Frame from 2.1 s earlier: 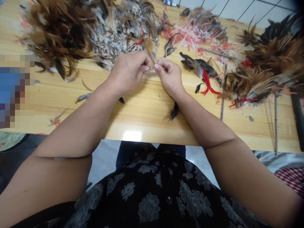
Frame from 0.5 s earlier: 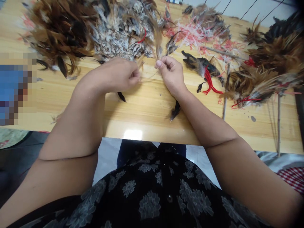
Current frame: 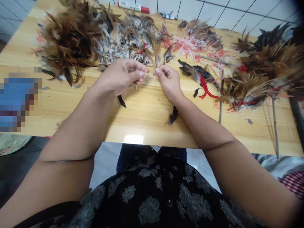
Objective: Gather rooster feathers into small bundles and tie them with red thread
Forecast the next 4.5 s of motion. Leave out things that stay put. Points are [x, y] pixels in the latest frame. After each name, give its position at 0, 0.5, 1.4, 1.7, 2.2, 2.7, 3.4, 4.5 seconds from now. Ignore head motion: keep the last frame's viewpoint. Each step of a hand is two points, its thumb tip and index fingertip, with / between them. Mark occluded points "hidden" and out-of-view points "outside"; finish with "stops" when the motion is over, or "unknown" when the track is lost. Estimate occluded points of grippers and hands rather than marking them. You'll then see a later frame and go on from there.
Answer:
small bundle of brown rooster feathers: [156, 53] [153, 55] [150, 59] [148, 60] [138, 57] [138, 57] [139, 56] [153, 53]
left hand: [149, 74]/[144, 72] [156, 73]/[143, 70] [150, 79]/[142, 73] [155, 79]/[144, 74] [149, 67]/[139, 68] [151, 66]/[138, 69] [154, 69]/[142, 71] [135, 89]/[128, 84]
right hand: [146, 63]/[153, 76] [142, 65]/[153, 78] [138, 70]/[151, 80] [138, 71]/[151, 81] [136, 74]/[146, 80] [134, 75]/[147, 80] [135, 72]/[148, 79] [143, 62]/[151, 76]

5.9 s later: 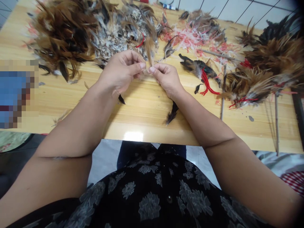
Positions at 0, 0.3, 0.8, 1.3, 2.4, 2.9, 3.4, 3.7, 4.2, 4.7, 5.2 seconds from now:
small bundle of brown rooster feathers: [149, 51] [146, 54] [153, 46] [153, 46] [148, 53] [148, 54] [156, 46] [154, 46] [150, 51] [147, 55] [155, 47]
left hand: [154, 65]/[138, 65] [155, 63]/[139, 64] [134, 69]/[134, 67] [138, 79]/[133, 77] [153, 67]/[139, 64] [156, 65]/[138, 65] [147, 83]/[147, 79] [149, 79]/[146, 79] [144, 71]/[141, 71] [150, 72]/[145, 71] [136, 69]/[128, 71]
right hand: [136, 62]/[148, 74] [135, 68]/[146, 75] [140, 56]/[150, 71] [141, 54]/[152, 71] [136, 65]/[149, 75] [133, 67]/[148, 76] [143, 52]/[152, 70] [143, 54]/[152, 72] [140, 63]/[149, 75] [136, 70]/[148, 78] [145, 55]/[151, 70]

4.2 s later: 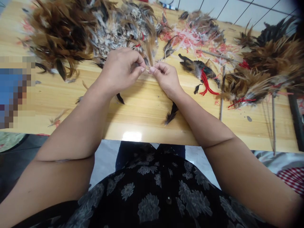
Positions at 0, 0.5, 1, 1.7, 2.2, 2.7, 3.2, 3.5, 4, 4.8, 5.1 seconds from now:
small bundle of brown rooster feathers: [150, 51] [147, 54] [155, 46] [155, 46] [150, 51] [148, 52] [153, 49] [154, 48] [155, 47] [154, 48] [154, 48]
left hand: [144, 71]/[141, 70] [150, 72]/[145, 71] [136, 69]/[127, 70] [134, 73]/[130, 72] [157, 68]/[140, 68] [157, 65]/[142, 68] [125, 69]/[125, 69] [125, 81]/[127, 80] [122, 75]/[124, 76] [130, 71]/[133, 70] [138, 74]/[139, 71]
right hand: [140, 63]/[149, 75] [136, 69]/[148, 77] [145, 54]/[151, 70] [144, 52]/[152, 70] [139, 58]/[151, 72] [135, 62]/[150, 74] [143, 55]/[150, 71] [146, 55]/[151, 71] [148, 55]/[151, 71] [144, 54]/[151, 71] [143, 55]/[151, 72]

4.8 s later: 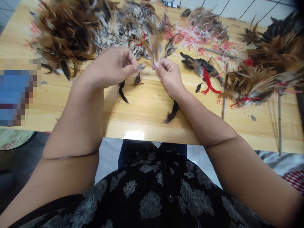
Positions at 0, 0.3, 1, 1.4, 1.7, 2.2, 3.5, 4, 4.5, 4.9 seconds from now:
small bundle of brown rooster feathers: [155, 47] [155, 47] [150, 51] [149, 52] [153, 48] [157, 46] [164, 40] [155, 49] [154, 51] [153, 51]
short piece of red thread: [142, 42] [142, 42] [142, 42] [142, 42] [142, 42] [142, 42] [152, 56] [147, 57] [149, 60] [149, 63]
left hand: [131, 70]/[134, 69] [139, 73]/[140, 70] [149, 70]/[142, 66] [153, 69]/[145, 67] [135, 55]/[128, 51] [136, 73]/[132, 69] [139, 59]/[136, 58] [151, 61]/[139, 62] [150, 65]/[141, 64] [150, 65]/[144, 63]
right hand: [146, 53]/[152, 70] [145, 55]/[152, 71] [138, 60]/[151, 73] [137, 65]/[151, 74] [143, 56]/[152, 71] [148, 52]/[153, 69] [156, 55]/[159, 63] [140, 59]/[152, 73] [139, 63]/[153, 74] [137, 61]/[153, 74]

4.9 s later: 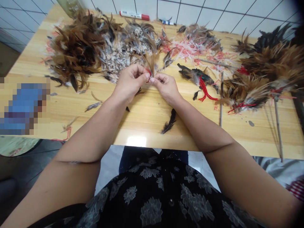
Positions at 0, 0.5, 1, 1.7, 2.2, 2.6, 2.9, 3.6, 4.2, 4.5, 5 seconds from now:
small bundle of brown rooster feathers: [152, 64] [160, 58] [169, 52] [163, 54] [160, 56] [153, 61] [153, 61] [153, 61] [152, 64] stops
short piece of red thread: [148, 75] [150, 71] [156, 104] stops
left hand: [149, 75]/[144, 74] [151, 79]/[144, 78] [140, 68]/[135, 67] [133, 72]/[133, 72] [140, 80]/[137, 78] [144, 80]/[143, 82] [147, 80]/[147, 84] [145, 79]/[145, 75] [153, 71]/[144, 71] [148, 76]/[144, 74] [150, 75]/[145, 70]
right hand: [138, 73]/[152, 84] [149, 66]/[156, 79] [156, 61]/[162, 73] [155, 64]/[157, 73] [149, 69]/[155, 77] [144, 71]/[155, 82] [143, 75]/[155, 82] [143, 71]/[153, 82] [142, 72]/[152, 82] [141, 73]/[151, 83] [139, 74]/[151, 83]

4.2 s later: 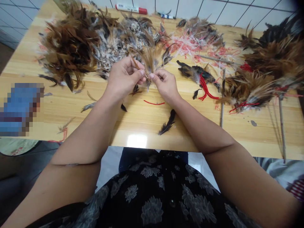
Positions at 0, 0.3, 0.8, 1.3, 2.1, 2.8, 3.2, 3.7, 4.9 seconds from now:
small bundle of brown rooster feathers: [150, 61] [148, 61] [149, 60] [162, 53] [152, 58] [148, 64] [154, 58] [147, 62] [144, 60]
left hand: [151, 68]/[141, 69] [146, 74]/[142, 72] [148, 74]/[142, 68] [149, 85]/[150, 82] [149, 79]/[139, 76] [153, 76]/[139, 74] [140, 67]/[133, 65] [157, 73]/[145, 79] [159, 70]/[140, 76]
right hand: [140, 70]/[150, 81] [138, 72]/[149, 81] [137, 72]/[150, 81] [154, 55]/[155, 73] [143, 68]/[153, 79] [139, 77]/[153, 82] [140, 68]/[156, 79] [137, 77]/[152, 84] [136, 77]/[147, 82]

